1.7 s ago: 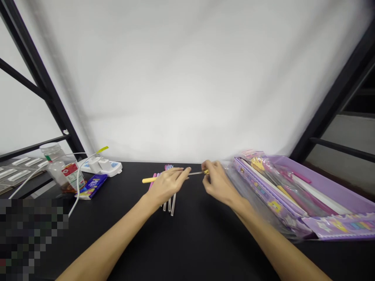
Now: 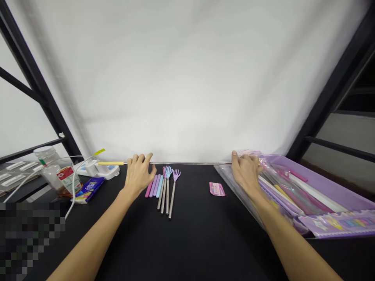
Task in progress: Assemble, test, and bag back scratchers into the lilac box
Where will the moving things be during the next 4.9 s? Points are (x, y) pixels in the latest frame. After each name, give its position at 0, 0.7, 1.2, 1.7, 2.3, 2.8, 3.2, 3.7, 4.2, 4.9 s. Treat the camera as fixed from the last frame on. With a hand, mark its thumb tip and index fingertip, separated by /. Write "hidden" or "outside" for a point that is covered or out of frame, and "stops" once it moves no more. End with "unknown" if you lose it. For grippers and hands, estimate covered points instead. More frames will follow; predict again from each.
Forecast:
yellow telescopic back scratcher: (179, 163) (177, 164) (182, 165) (185, 171) (184, 162) (186, 163) (185, 164) (185, 167) (182, 159) (178, 163)
left hand: (153, 163)/(153, 154) (163, 166)/(165, 161) (172, 169)/(175, 161) (181, 175)/(186, 172) (155, 162)/(156, 161) (155, 164)/(156, 160) (159, 168)/(162, 162) (173, 170)/(171, 168) (156, 163)/(157, 158) (151, 165)/(151, 153)
right hand: (234, 154)/(231, 167) (230, 155)/(230, 171) (216, 158)/(218, 173) (194, 177)/(187, 172) (222, 158)/(221, 170) (237, 155)/(234, 168) (230, 158)/(228, 166) (208, 175)/(204, 167) (213, 165)/(213, 169) (233, 166)/(235, 169)

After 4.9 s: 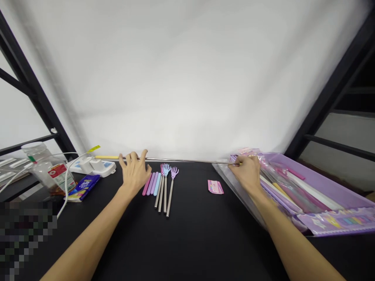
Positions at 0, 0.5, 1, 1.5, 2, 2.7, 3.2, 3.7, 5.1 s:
yellow telescopic back scratcher: (176, 161) (173, 161) (179, 164) (191, 162) (186, 166) (183, 168) (188, 169) (173, 166) (180, 178)
clear plastic sleeve: hidden hidden hidden hidden hidden (240, 193) (242, 190) (199, 197) (225, 159)
left hand: (148, 163)/(148, 151) (174, 172)/(177, 158) (166, 168)/(171, 157) (163, 167)/(167, 160) (177, 173)/(181, 161) (179, 172)/(180, 168) (186, 174)/(187, 176) (189, 170)/(181, 170) (177, 182)/(176, 180)
right hand: (232, 164)/(234, 167) (222, 166)/(224, 169) (218, 167)/(220, 169) (215, 167)/(217, 168) (206, 173)/(202, 168) (233, 176)/(232, 174) (235, 170)/(234, 171) (191, 172)/(189, 170) (213, 157)/(215, 163)

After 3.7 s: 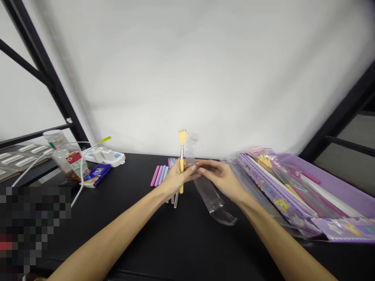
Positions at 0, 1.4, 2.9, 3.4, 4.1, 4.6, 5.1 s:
yellow telescopic back scratcher: (182, 160) (187, 173) (201, 168) (210, 166) (216, 155) (204, 160) (197, 206)
clear plastic sleeve: (208, 191) (236, 156) (217, 160) (220, 160) (216, 156) (207, 159) (202, 211)
left hand: (199, 165)/(190, 165) (185, 176)/(183, 174) (196, 180)/(198, 171) (199, 183)/(196, 183) (202, 186)/(193, 183) (200, 181)/(193, 172) (186, 159)/(180, 153)
right hand: (200, 167)/(198, 165) (223, 153)/(225, 160) (214, 160)/(210, 156) (213, 160)/(210, 151) (206, 164)/(206, 152) (201, 173)/(199, 160) (202, 215)/(192, 205)

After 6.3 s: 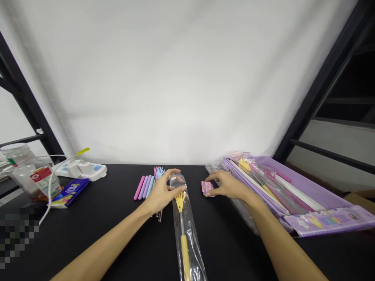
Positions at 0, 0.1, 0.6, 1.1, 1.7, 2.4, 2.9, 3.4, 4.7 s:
yellow telescopic back scratcher: (184, 238) (184, 238) (182, 241) (170, 247) (169, 246) (170, 243) (176, 229) (185, 198) hidden
clear plastic sleeve: (187, 233) (187, 234) (185, 236) (174, 238) (173, 239) (173, 239) (178, 228) (189, 202) hidden
pink label card: (207, 187) (207, 187) (206, 178) (188, 177) (186, 180) (181, 182) (162, 171) (156, 161) hidden
left hand: (186, 187)/(181, 173) (186, 188)/(182, 174) (187, 190)/(183, 173) (191, 196)/(186, 167) (191, 195)/(181, 163) (190, 192)/(178, 163) (174, 175)/(164, 158) (163, 163)/(158, 151) (182, 165)/(184, 166)
right hand: (206, 195)/(204, 183) (206, 194)/(205, 184) (206, 184)/(201, 172) (190, 175)/(192, 175) (188, 182)/(191, 169) (188, 176)/(188, 176) (182, 179)/(192, 182) (182, 192)/(185, 187) (225, 168)/(225, 170)

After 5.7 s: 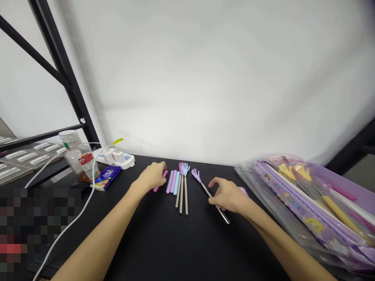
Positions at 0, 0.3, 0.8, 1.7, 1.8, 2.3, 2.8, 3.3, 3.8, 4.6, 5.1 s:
metal shaft with purple claw: (210, 195) (212, 193) (208, 192) (215, 180) (217, 180) (218, 179) (218, 178) (246, 166) (244, 172) (231, 169) (224, 172)
purple handle grip: (170, 182) (170, 182) (166, 189) (167, 160) (164, 174) (165, 177) (168, 170) (187, 170) (188, 172) (191, 174) (197, 175)
pink handle grip: (161, 180) (166, 182) (166, 187) (167, 195) (167, 195) (164, 188) (170, 183) hidden hidden hidden hidden
left hand: (162, 178)/(166, 172) (170, 174)/(169, 175) (172, 178)/(170, 181) (167, 171)/(172, 165) (163, 184)/(171, 175) (167, 192)/(165, 190) (173, 175)/(168, 177) (192, 172)/(193, 171) (194, 174)/(197, 171) (194, 176)/(195, 178) (199, 177)/(203, 172)
right hand: (213, 202)/(210, 190) (213, 200)/(209, 192) (210, 197)/(206, 188) (212, 182)/(209, 179) (212, 181)/(210, 178) (213, 181)/(211, 178) (213, 181)/(212, 178) (224, 164)/(225, 165) (221, 170)/(220, 172) (223, 167)/(224, 169) (214, 169)/(215, 173)

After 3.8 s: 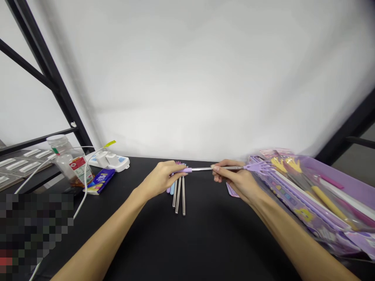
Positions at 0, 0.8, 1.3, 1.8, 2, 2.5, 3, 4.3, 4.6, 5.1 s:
metal shaft with purple claw: (226, 168) (214, 167) (208, 171) (210, 171) (209, 171) (200, 168) (200, 173) (196, 161) (201, 165) (213, 166)
purple handle grip: (181, 171) (185, 173) (190, 174) (190, 176) (191, 175) (181, 171) hidden (129, 156) (136, 160) (138, 156)
left hand: (187, 173)/(191, 170) (188, 175)/(189, 177) (192, 176)/(196, 171) (195, 178)/(191, 187) (193, 176)/(193, 181) (185, 172)/(189, 170) (193, 176)/(195, 171) (182, 165)/(184, 160) (181, 164)/(188, 157) (184, 164)/(192, 158)
right hand: (213, 167)/(212, 169) (215, 164)/(217, 166) (207, 167)/(208, 170) (211, 168)/(214, 170) (210, 168)/(214, 171) (214, 160)/(209, 159) (203, 174)/(203, 175) (223, 166)/(233, 174) (216, 166)/(223, 172) (215, 165)/(222, 175)

